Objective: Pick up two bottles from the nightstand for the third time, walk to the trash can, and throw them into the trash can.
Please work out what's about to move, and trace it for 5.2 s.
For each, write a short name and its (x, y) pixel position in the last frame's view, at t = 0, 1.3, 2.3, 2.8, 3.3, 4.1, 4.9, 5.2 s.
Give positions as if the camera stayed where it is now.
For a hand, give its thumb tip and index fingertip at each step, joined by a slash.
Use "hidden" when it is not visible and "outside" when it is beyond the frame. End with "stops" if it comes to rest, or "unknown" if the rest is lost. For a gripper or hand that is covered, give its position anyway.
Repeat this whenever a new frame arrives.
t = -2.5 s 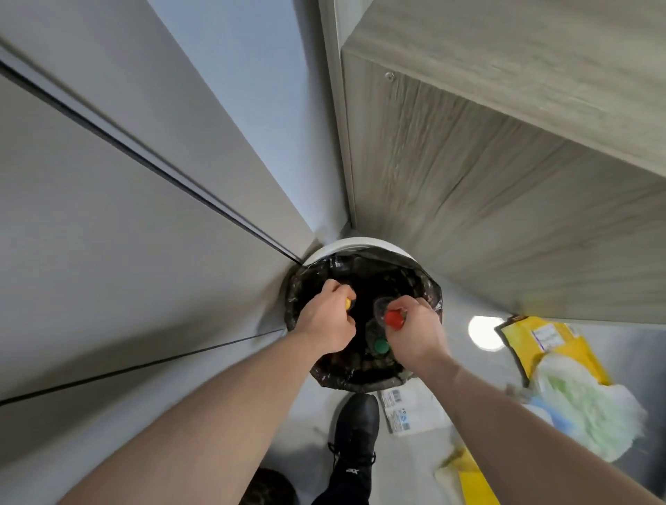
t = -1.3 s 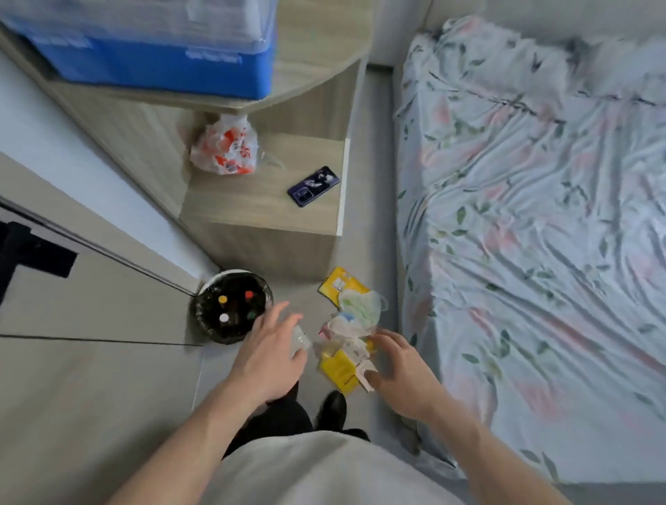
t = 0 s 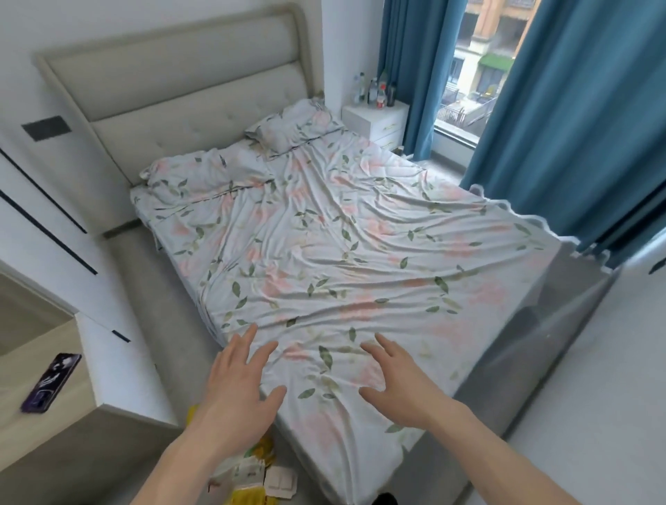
left hand: (285, 377)/(276, 333) (485, 209)/(471, 188) (605, 130)/(597, 113) (602, 110)/(594, 97) (605, 101)/(590, 95) (596, 67)/(581, 58) (507, 40)/(496, 34) (473, 37)/(463, 31)
right hand: (361, 385)/(362, 339) (536, 226)/(526, 204) (635, 153)/(630, 135) (656, 113)/(648, 99) (647, 95)/(638, 85) (623, 63)/(606, 56) (527, 39)/(515, 33) (488, 38)/(477, 33)

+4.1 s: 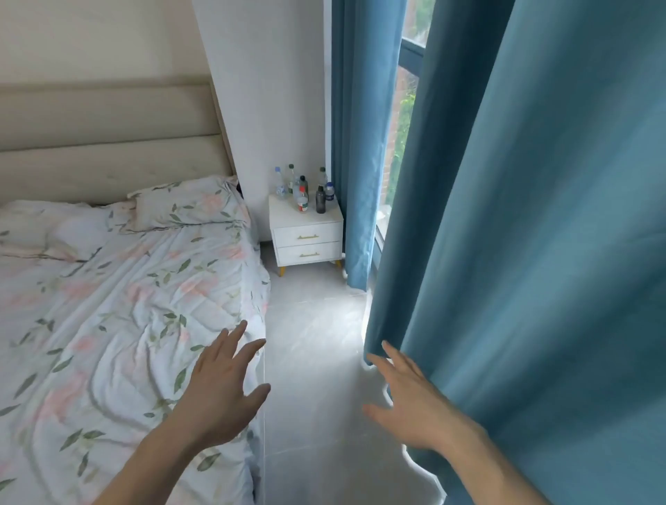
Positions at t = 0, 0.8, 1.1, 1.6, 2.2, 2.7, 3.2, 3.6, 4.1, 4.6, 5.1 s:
red-capped clear bottle: (303, 200) (303, 200) (303, 200) (303, 200) (303, 200) (303, 200) (304, 201) (300, 189) (274, 171) (266, 200) (255, 267)
black-capped smoky gray bottle: (321, 200) (321, 200) (321, 200) (321, 200) (321, 200) (321, 200) (321, 200) (322, 187) (293, 168) (264, 189) (240, 239)
left hand: (268, 379)/(263, 335) (271, 214)/(267, 196) (273, 184)/(270, 170) (266, 161)/(261, 152) (283, 156)/(286, 153) (301, 170)/(302, 170) (306, 190)/(305, 189) (297, 175)/(301, 174) (272, 153)/(272, 150) (264, 178)/(255, 171) (252, 242)/(240, 237)
right hand: (364, 400)/(368, 347) (321, 222)/(323, 201) (312, 191)/(313, 176) (305, 162)/(305, 154) (312, 159)/(315, 155) (321, 173)/(321, 173) (323, 188)/(319, 188) (319, 175)/(318, 173) (293, 154)/(290, 150) (267, 169)/(259, 165) (241, 215)/(232, 212)

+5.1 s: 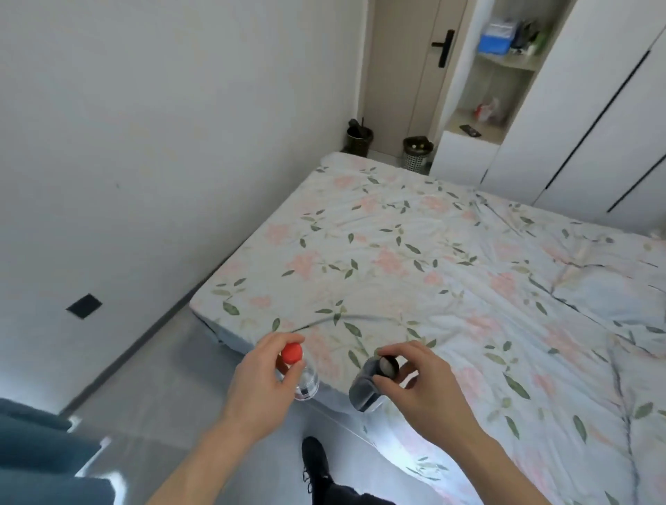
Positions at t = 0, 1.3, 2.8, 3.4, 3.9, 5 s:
red-capped clear bottle: (301, 373) (11, 234) (180, 113) (247, 91) (294, 80) (343, 72)
black-capped smoky gray bottle: (371, 383) (90, 233) (203, 135) (263, 112) (295, 91) (353, 87)
left hand: (302, 363)/(307, 343) outside (173, 97)/(179, 95) (246, 74)/(252, 71) (294, 66)/(298, 62) (346, 62)/(349, 60)
right hand: (377, 382)/(377, 362) (66, 211)/(63, 201) (192, 113)/(195, 106) (255, 89)/(258, 83) (290, 70)/(292, 66) (351, 67)/(355, 64)

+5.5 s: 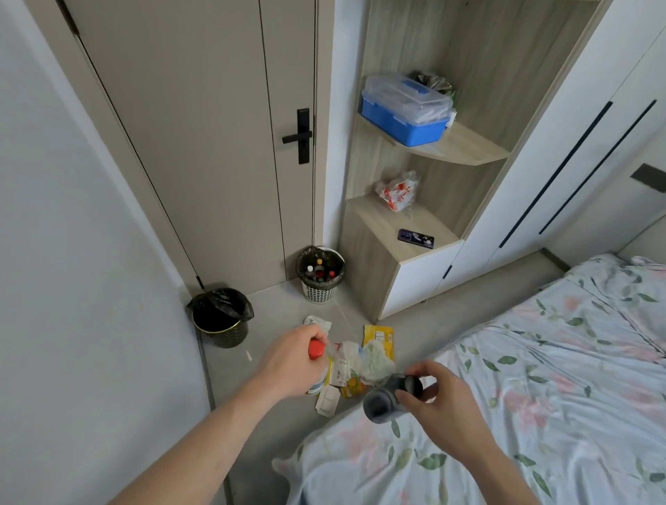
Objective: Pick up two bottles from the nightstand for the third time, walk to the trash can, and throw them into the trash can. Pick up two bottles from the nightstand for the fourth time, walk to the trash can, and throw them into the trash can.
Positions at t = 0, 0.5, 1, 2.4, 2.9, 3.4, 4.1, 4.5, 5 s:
red-capped clear bottle: (315, 362) (284, 318) (271, 251) (316, 254) (318, 274) stops
black-capped smoky gray bottle: (390, 400) (357, 342) (307, 243) (333, 239) (328, 256) (329, 268) hidden hidden hidden
left hand: (322, 357)/(325, 346) (284, 301)/(288, 294) (270, 232)/(276, 230) (313, 246)/(316, 247) (315, 266)/(319, 266) (309, 267)/(315, 267) (305, 249)/(312, 249) (308, 233)/(321, 231) (342, 257)/(368, 257)
right hand: (401, 396)/(407, 383) (360, 336)/(366, 326) (313, 242)/(317, 235) (331, 243)/(334, 239) (329, 259)/(330, 256) (329, 269)/(330, 267) (327, 259)/(335, 259) (324, 243)/(342, 244) (341, 286)/(375, 294)

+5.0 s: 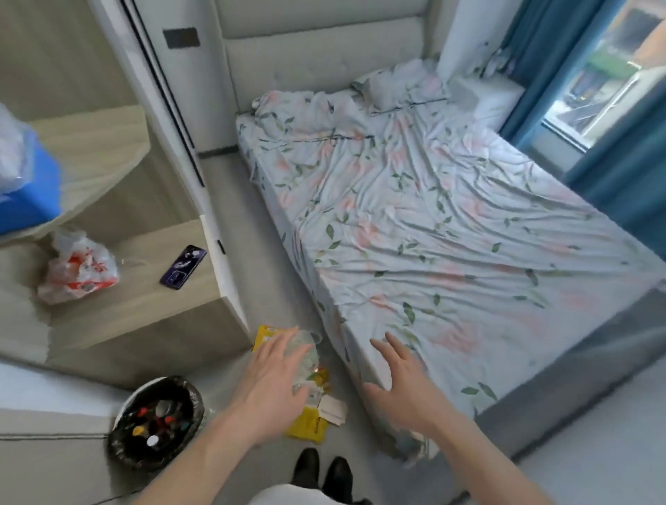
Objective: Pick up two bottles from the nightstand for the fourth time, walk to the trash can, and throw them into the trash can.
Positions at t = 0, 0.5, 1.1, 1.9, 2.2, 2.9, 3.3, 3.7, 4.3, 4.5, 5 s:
left hand: (311, 375)/(310, 334) (413, 321)/(417, 278) (532, 255)/(515, 222) (592, 217)/(580, 187) (643, 198)/(631, 172) outside outside outside outside outside outside
right hand: (365, 380)/(372, 333) (487, 358)/(502, 317) (583, 271)/(573, 238) (662, 243)/(653, 213) outside outside outside outside outside outside outside

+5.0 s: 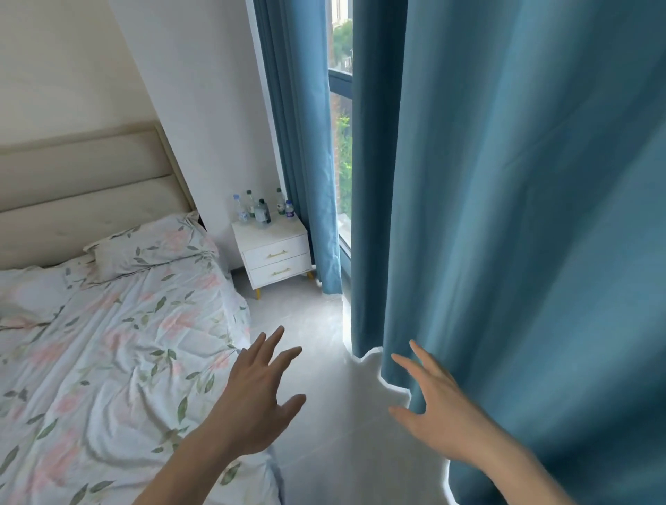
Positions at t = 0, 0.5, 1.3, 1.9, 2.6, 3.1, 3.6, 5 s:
blue-capped clear water bottle: (240, 209) (240, 209) (240, 209) (240, 209) (240, 209) (240, 209) (240, 209) (221, 212)
pale blue transparent bottle: (260, 213) (260, 213) (260, 213) (260, 213) (260, 213) (260, 213) (261, 213) (232, 197)
left hand: (304, 387)/(300, 341) (250, 326)/(238, 297) (226, 217)/(220, 203) (222, 187)/(214, 179) (230, 176)/(228, 174) (232, 181)/(232, 182) (235, 197)/(239, 197) (221, 193)/(212, 188)
right hand: (389, 405)/(393, 349) (335, 311)/(332, 275) (273, 218)/(274, 203) (263, 181)/(263, 174) (259, 176)/(261, 173) (255, 186)/(256, 185) (256, 202)/(255, 202) (229, 179)/(222, 177)

